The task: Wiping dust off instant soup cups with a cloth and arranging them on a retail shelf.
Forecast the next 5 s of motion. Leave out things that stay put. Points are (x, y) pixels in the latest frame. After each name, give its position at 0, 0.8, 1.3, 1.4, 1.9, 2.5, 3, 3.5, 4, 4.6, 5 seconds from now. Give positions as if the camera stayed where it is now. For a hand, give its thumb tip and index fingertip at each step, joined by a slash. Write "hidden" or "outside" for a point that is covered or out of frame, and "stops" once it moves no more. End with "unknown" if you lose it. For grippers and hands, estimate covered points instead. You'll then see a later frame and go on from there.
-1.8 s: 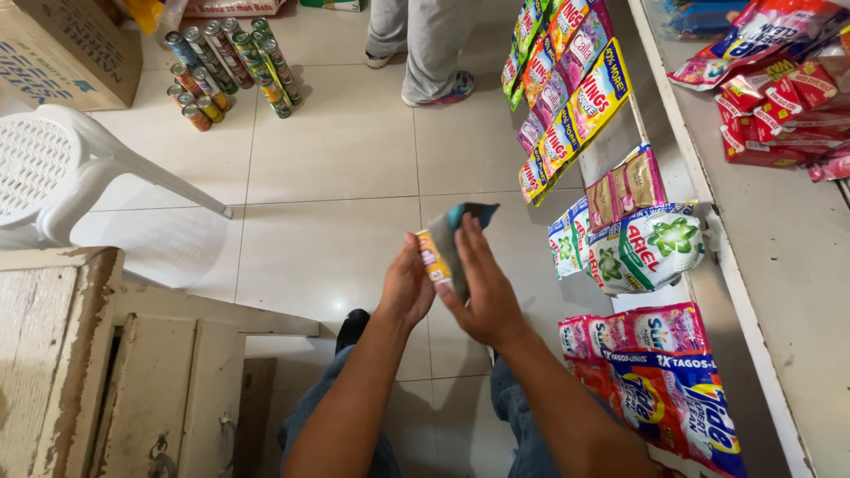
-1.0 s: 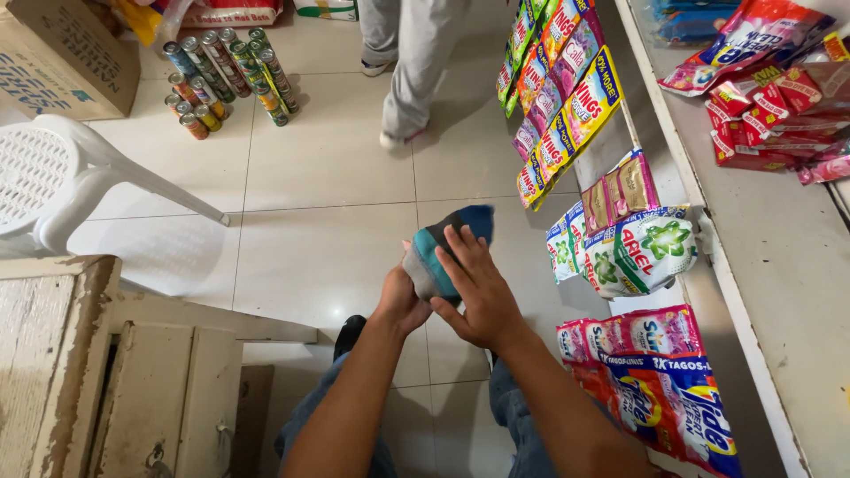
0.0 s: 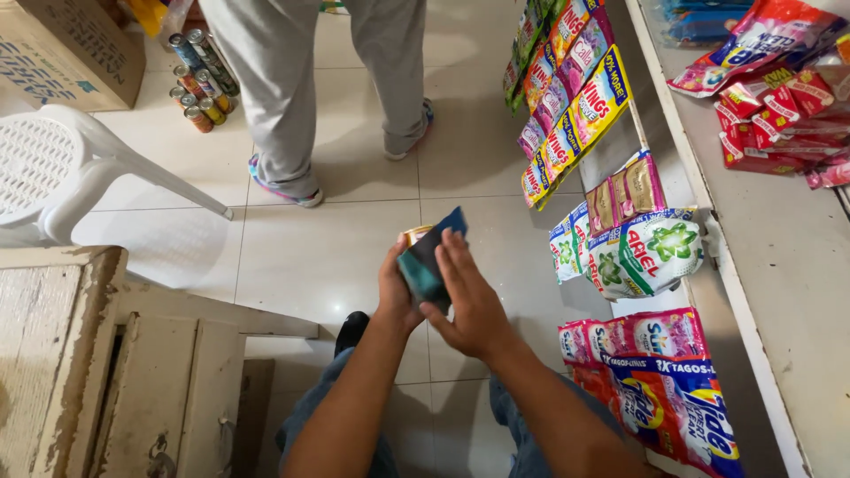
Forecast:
blue, teal and grey cloth: (429, 260) (442, 255) (447, 256) (441, 259) (423, 264) (437, 265) (445, 268) (445, 273) (451, 274) (433, 266) (445, 267)
left hand: (399, 236)/(437, 232) (412, 242)/(448, 239) (414, 248)/(442, 237) (411, 243)/(440, 236) (389, 231)/(435, 224) (409, 238)/(442, 232) (420, 245)/(443, 237) (423, 243)/(452, 242) (425, 248)/(450, 242) (420, 248)/(441, 239) (430, 255)/(450, 239)
right hand: (422, 303)/(440, 244) (435, 286)/(454, 230) (448, 277)/(468, 227) (439, 283)/(460, 233) (420, 297)/(442, 244) (432, 289)/(461, 236) (439, 280)/(475, 232) (441, 283)/(478, 230) (445, 282)/(474, 233) (433, 287)/(440, 250) (439, 286)/(451, 245)

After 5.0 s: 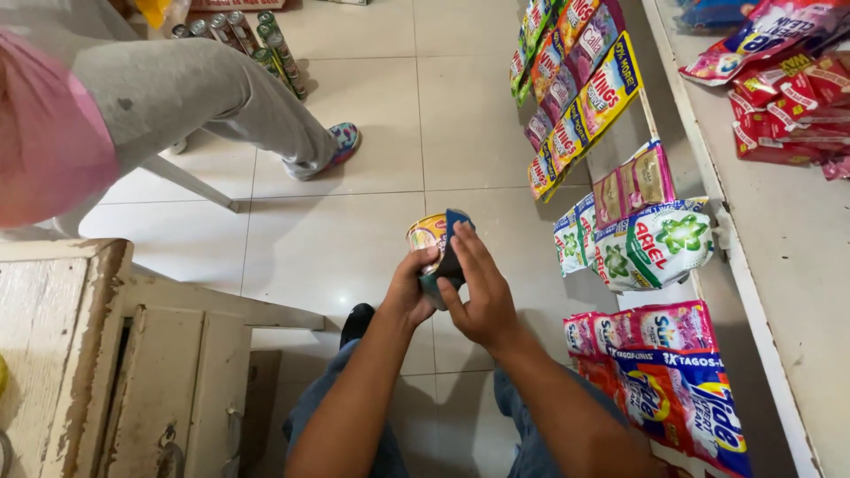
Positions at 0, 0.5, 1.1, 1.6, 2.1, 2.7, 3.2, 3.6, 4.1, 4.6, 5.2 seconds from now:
yellow instant soup cup: (430, 244) (436, 243) (432, 245) (460, 259) (432, 254) (427, 248) (430, 252) (433, 252) (435, 252) (432, 253) (447, 246)
blue, teal and grey cloth: (448, 259) (453, 248) (451, 253) (492, 245) (444, 243) (439, 254) (447, 247) (452, 250) (452, 246) (461, 244) (454, 248)
left hand: (433, 247)/(452, 231) (429, 246)/(446, 227) (419, 235)/(449, 228) (456, 261)/(467, 242) (415, 234)/(446, 226) (416, 237)/(452, 226) (421, 238)/(451, 232) (423, 236)/(455, 233) (427, 243)/(459, 231) (428, 240)/(455, 228) (462, 272)/(419, 208)
right hand: (442, 278)/(454, 237) (434, 291)/(436, 253) (444, 276)/(457, 228) (501, 233)/(490, 233) (430, 280)/(447, 234) (443, 272)/(457, 225) (453, 269)/(454, 244) (454, 270)/(455, 248) (443, 267)/(463, 223) (477, 270)/(462, 246) (462, 269)/(461, 242)

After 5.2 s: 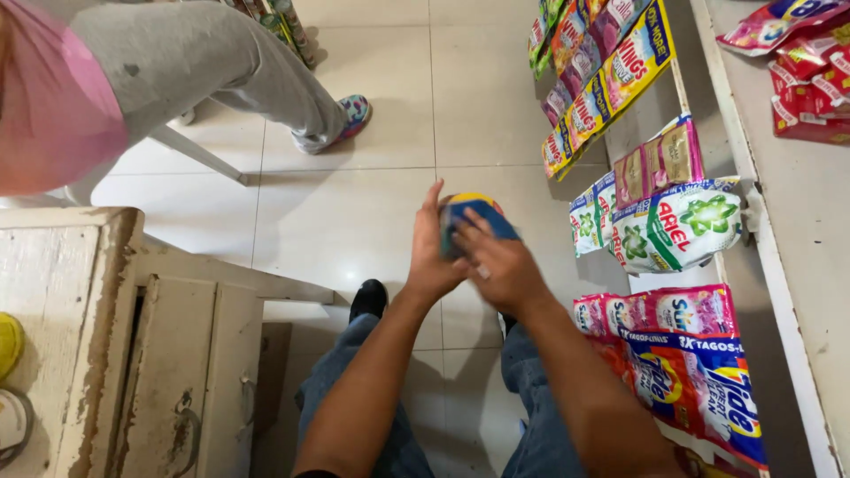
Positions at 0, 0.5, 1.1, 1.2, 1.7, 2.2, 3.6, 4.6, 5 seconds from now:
yellow instant soup cup: (465, 223) (463, 235) (431, 292) (416, 338) (308, 460) (211, 401) outside hidden hidden
blue, teal and grey cloth: (470, 227) (475, 211) (484, 304) (481, 348) (463, 424) (353, 422) outside outside outside
left hand: (477, 252)/(436, 185) (481, 255)/(435, 178) (434, 306)/(377, 240) (425, 348)/(366, 281) (391, 430)/(270, 353) (310, 348)/(195, 307) outside outside outside
right hand: (478, 248)/(478, 221) (467, 256)/(471, 213) (452, 321)/(463, 264) (448, 377)/(467, 292) (403, 418)/(471, 362) (324, 414)/(324, 343) outside outside outside

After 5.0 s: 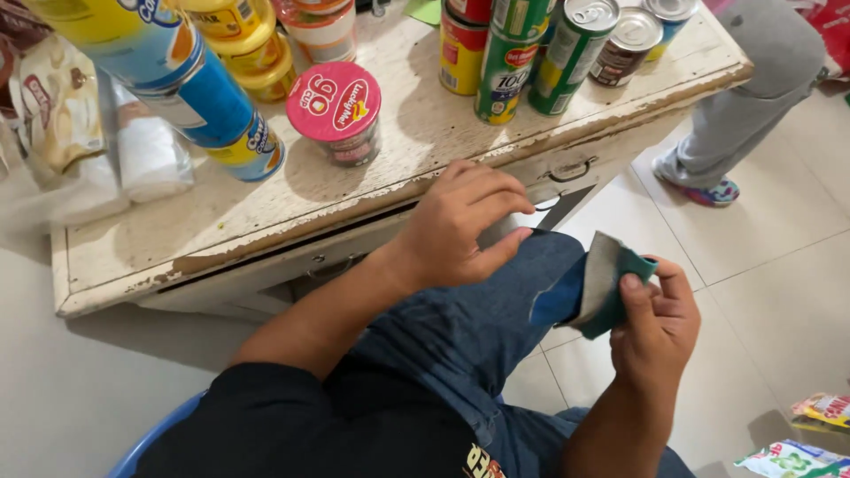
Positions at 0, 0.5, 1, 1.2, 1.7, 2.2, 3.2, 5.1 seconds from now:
blue, teal and grey cloth: (595, 287) (600, 291) (616, 300) (616, 306) (763, 360) (686, 339) stops
pink-lidded instant soup cup: (337, 116) (337, 116) (357, 106) (391, 116) (728, 320) (701, 322) (701, 333) (714, 315)
left hand: (523, 235)/(522, 212) (392, 129)/(336, 65) (381, 124)/(342, 73) (403, 142)/(363, 67) (669, 354)/(738, 285) (667, 361)/(704, 300) (677, 368)/(712, 327) (676, 361)/(703, 325)
right hand: (635, 281)/(642, 264) (636, 288)/(645, 269) (654, 299)/(664, 284) (658, 309)/(669, 287) (725, 415)/(768, 396) (649, 348)/(693, 336) (655, 349)/(689, 339) unknown

